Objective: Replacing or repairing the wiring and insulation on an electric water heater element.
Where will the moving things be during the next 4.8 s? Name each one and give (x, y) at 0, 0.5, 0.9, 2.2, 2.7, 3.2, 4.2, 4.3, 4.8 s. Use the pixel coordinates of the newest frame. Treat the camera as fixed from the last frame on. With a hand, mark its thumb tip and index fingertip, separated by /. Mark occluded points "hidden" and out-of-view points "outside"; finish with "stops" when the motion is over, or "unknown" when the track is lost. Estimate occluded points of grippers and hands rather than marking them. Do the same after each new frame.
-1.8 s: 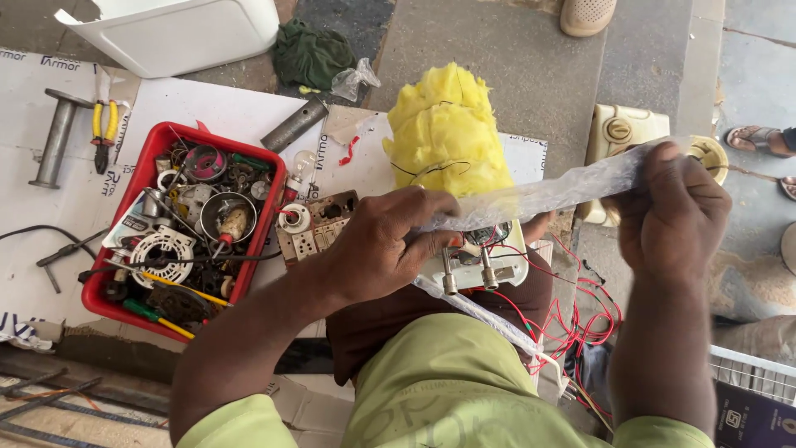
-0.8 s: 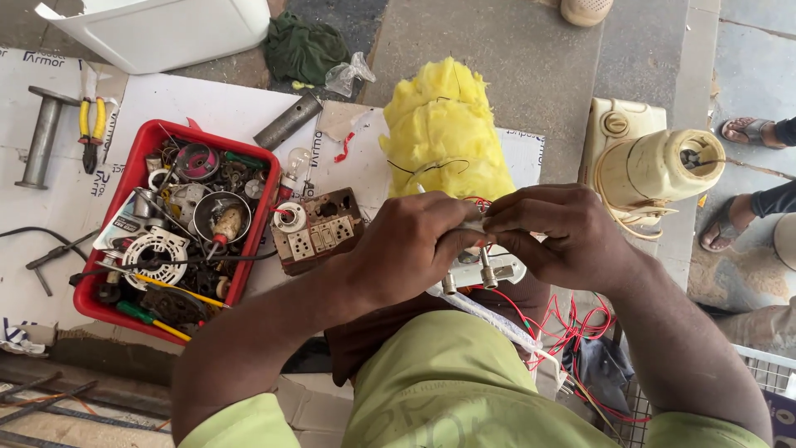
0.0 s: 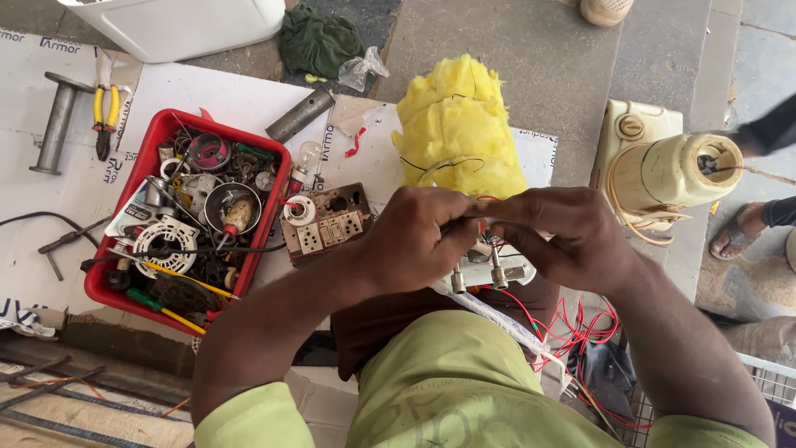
white power cord in clear plastic sleeve: (479, 309) (471, 305) (472, 300) (353, 295) (359, 296) (360, 295) (432, 306) (432, 307) (442, 299)
red-handled pliers: hidden hidden (213, 312) (213, 312) (213, 312) (213, 312) (717, 217) (667, 243) (536, 221)
left hand: (477, 226)/(478, 221) (472, 231)/(471, 225) (477, 227)/(468, 227) (243, 263)/(256, 260) (212, 323)/(216, 321) (171, 319)/(170, 316) (431, 171)/(438, 179) (440, 167)/(446, 175) (476, 169)/(477, 178)

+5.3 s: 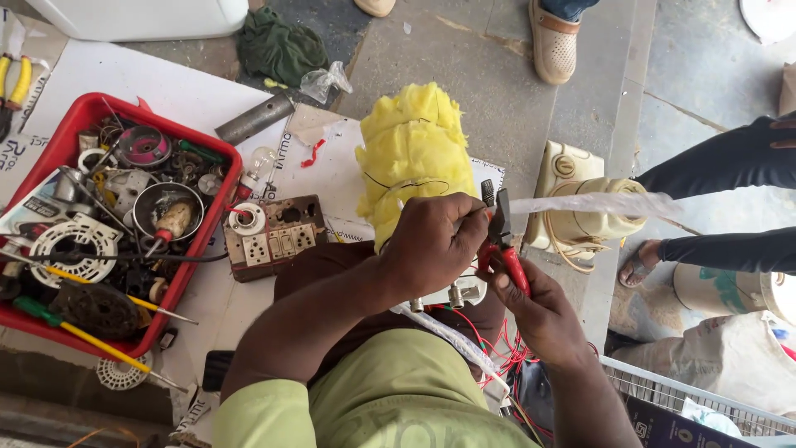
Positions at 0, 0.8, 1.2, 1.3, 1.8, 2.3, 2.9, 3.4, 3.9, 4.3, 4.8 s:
white power cord in clear plastic sleeve: (429, 324) (452, 320) (459, 323) (465, 325) (452, 314) (457, 318) (429, 323) (444, 310) (448, 334) (467, 329) (418, 305)
red-handled pliers: (500, 243) (531, 245) (552, 252) (552, 252) (532, 234) (554, 243) (560, 237) (560, 204) (543, 240) (536, 246) (508, 222)
left hand: (486, 214)/(485, 218) (522, 224)/(521, 225) (549, 238)/(548, 233) (550, 237)/(550, 232) (537, 223)/(534, 223) (544, 223)/(537, 228) (538, 208)/(520, 214) (536, 186)/(515, 195) (525, 227)/(507, 236) (532, 233)/(510, 249) (474, 196)/(455, 211)
right hand: (502, 280)/(487, 253) (493, 271)/(492, 270) (510, 267)/(506, 263) (511, 263)/(507, 259) (503, 265)/(500, 263) (516, 274)/(509, 266) (517, 260)/(522, 248) (534, 237)/(546, 213) (527, 265)/(521, 248) (515, 279)/(498, 276) (497, 266)/(491, 235)

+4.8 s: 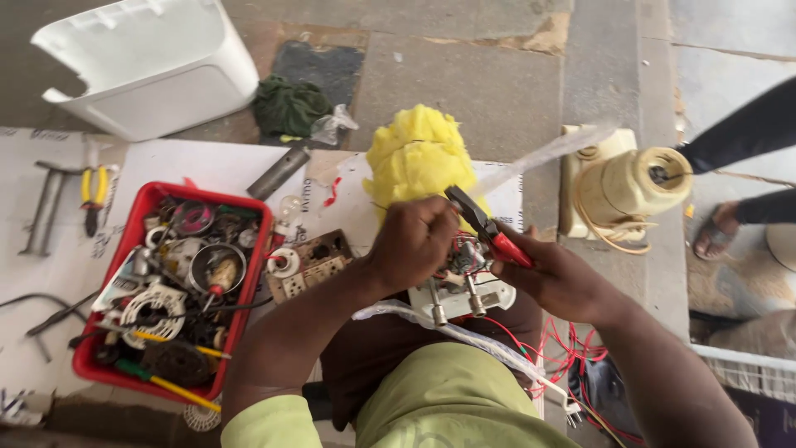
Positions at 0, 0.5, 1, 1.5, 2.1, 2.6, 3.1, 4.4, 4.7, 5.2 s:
white power cord in clear plastic sleeve: (423, 321) (347, 316) (321, 329) (320, 321) (317, 318) (366, 337) (368, 337) (384, 356) (410, 334) (457, 338)
red-handled pliers: (485, 228) (343, 376) (290, 363) (294, 339) (298, 331) (286, 338) stops
black-handled scissors: hidden hidden hidden hidden hidden hidden hidden (445, 309) (460, 203) (489, 166)
left hand: (453, 211)/(440, 228) (334, 206)/(348, 213) (386, 263)/(400, 266) (380, 265)/(388, 257) (363, 265)/(376, 265) (281, 269)/(295, 282) (276, 276)/(287, 282) (439, 277)/(451, 281) (432, 216)/(450, 219) (492, 182)/(503, 183)
right hand: (495, 271)/(486, 243) (365, 388)/(366, 375) (324, 378)/(310, 373) (305, 366)/(314, 360) (349, 365)/(341, 359) (437, 228)/(413, 207) (436, 61)/(425, 36) (475, 251)/(483, 217) (522, 254)/(506, 235) (561, 232)/(548, 211)

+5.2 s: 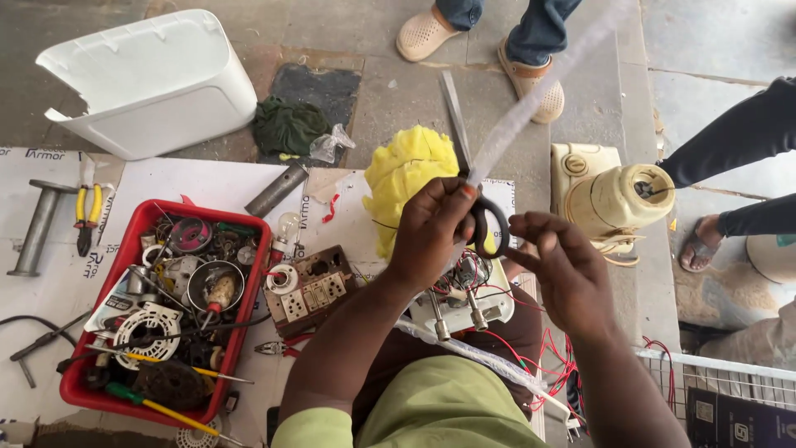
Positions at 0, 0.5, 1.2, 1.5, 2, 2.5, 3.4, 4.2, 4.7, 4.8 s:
white power cord in clear plastic sleeve: (442, 342) (461, 345) (448, 339) (450, 343) (463, 347) (462, 350) (461, 352) (459, 350) (465, 378) (453, 374)
black-handled scissors: (469, 180) (479, 185) (568, 281) (560, 298) (548, 272) (550, 272) (558, 284) (570, 287) (425, 239) (360, 274)
left hand: (471, 195)/(482, 196) (487, 201)/(489, 208) (507, 211)/(508, 211) (513, 222)/(512, 228) (536, 245)/(534, 255) (542, 244)/(540, 253) (549, 261)/(544, 269) (547, 259)/(541, 267) (439, 374)/(456, 356) (430, 396)/(441, 379)
right hand: (536, 241)/(524, 222) (499, 244)/(507, 216) (558, 321)/(553, 312) (564, 353)/(543, 328) (545, 326)/(530, 304) (551, 329)/(535, 310) (567, 346)/(539, 324) (569, 335)/(544, 318) (458, 292)/(455, 279) (388, 302)/(388, 292)

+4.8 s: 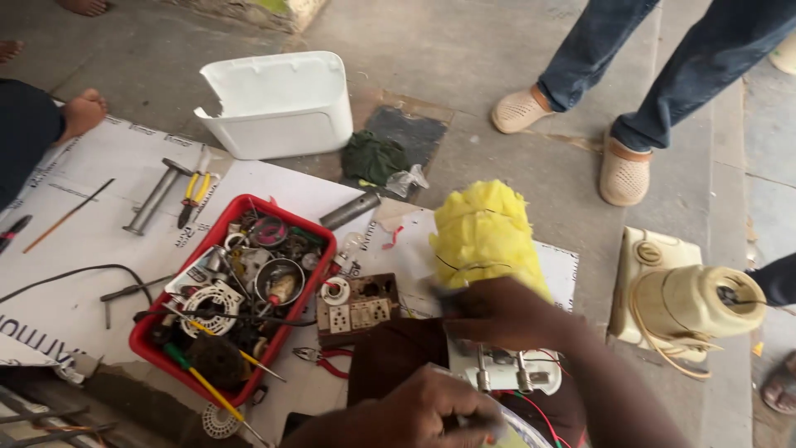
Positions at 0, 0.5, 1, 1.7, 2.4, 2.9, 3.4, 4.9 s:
white power cord in clear plastic sleeve: (510, 417) (431, 389) (428, 340) (492, 304) (493, 321) (485, 302) (500, 280) (509, 262)
black-handled scissors: (445, 299) (304, 287) (325, 289) (353, 293) stops
left hand: (483, 433)/(496, 418) (430, 407)/(433, 388) (375, 272)/(378, 268) (490, 332)/(493, 335) (491, 274)/(495, 249) (445, 209)/(444, 195) (376, 195)/(404, 192) (535, 259)/(531, 263)
right hand: (450, 330)/(448, 320) (315, 297)/(307, 296) (429, 349)/(408, 335) (556, 236)/(521, 219) (538, 404)/(529, 419) outside (616, 431)/(590, 391) (555, 387)/(559, 369)

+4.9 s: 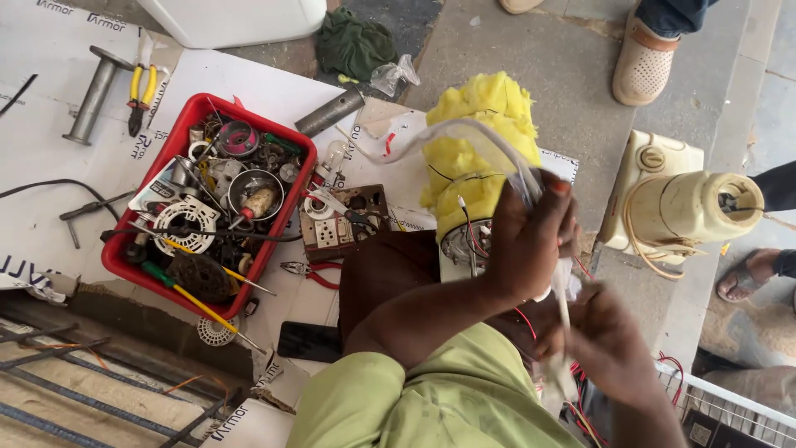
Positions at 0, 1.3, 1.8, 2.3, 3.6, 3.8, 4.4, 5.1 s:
white power cord in clear plastic sleeve: (529, 187) (563, 250) (470, 293) (448, 325) (540, 355) (533, 341) (524, 361) (527, 319)
left hand: (565, 187)/(558, 191) (315, 90)/(367, 94) (178, 119)/(209, 119) (334, 124)/(344, 139) (512, 335)/(505, 324) (516, 336)/(497, 333) (497, 318)/(493, 319) (489, 296)/(487, 312)

